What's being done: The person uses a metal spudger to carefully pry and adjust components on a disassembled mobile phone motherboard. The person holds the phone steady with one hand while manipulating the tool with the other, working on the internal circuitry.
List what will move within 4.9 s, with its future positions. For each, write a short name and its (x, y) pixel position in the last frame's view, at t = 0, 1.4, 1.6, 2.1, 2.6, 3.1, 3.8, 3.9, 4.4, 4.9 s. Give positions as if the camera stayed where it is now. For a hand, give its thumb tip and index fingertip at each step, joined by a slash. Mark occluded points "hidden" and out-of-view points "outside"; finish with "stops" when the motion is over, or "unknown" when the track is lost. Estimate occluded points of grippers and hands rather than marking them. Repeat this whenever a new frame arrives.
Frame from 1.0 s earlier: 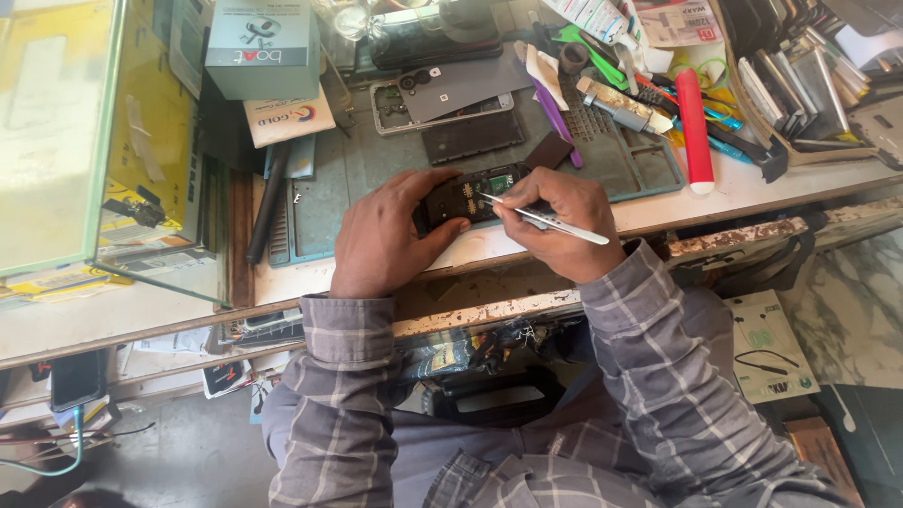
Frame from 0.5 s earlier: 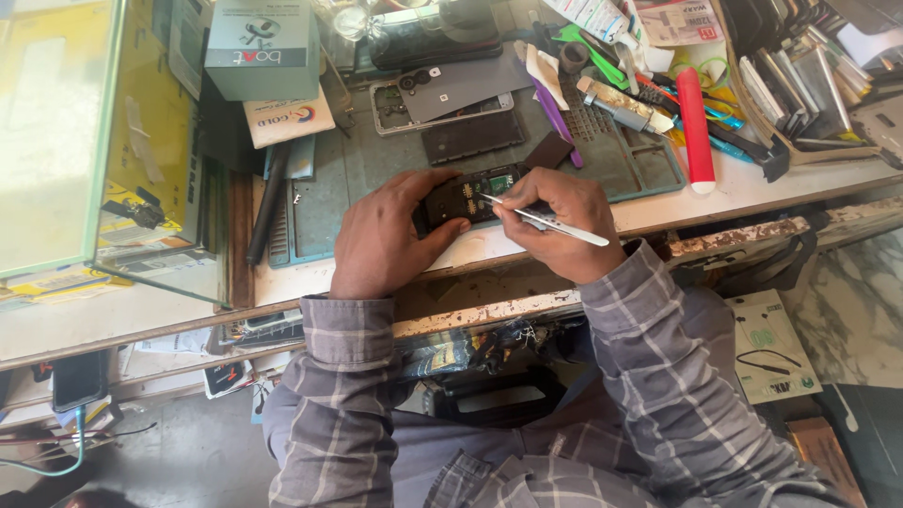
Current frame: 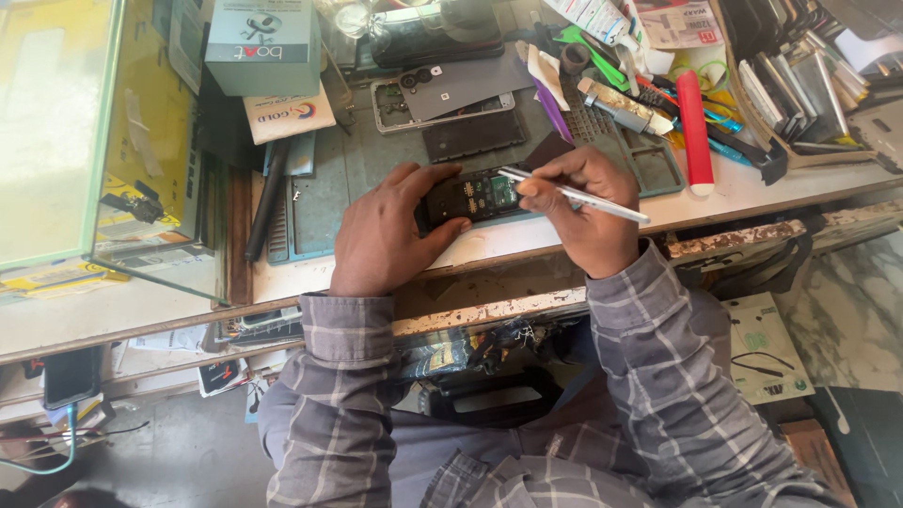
right hand: (526, 188)/(537, 176) (531, 196)/(533, 189) stops

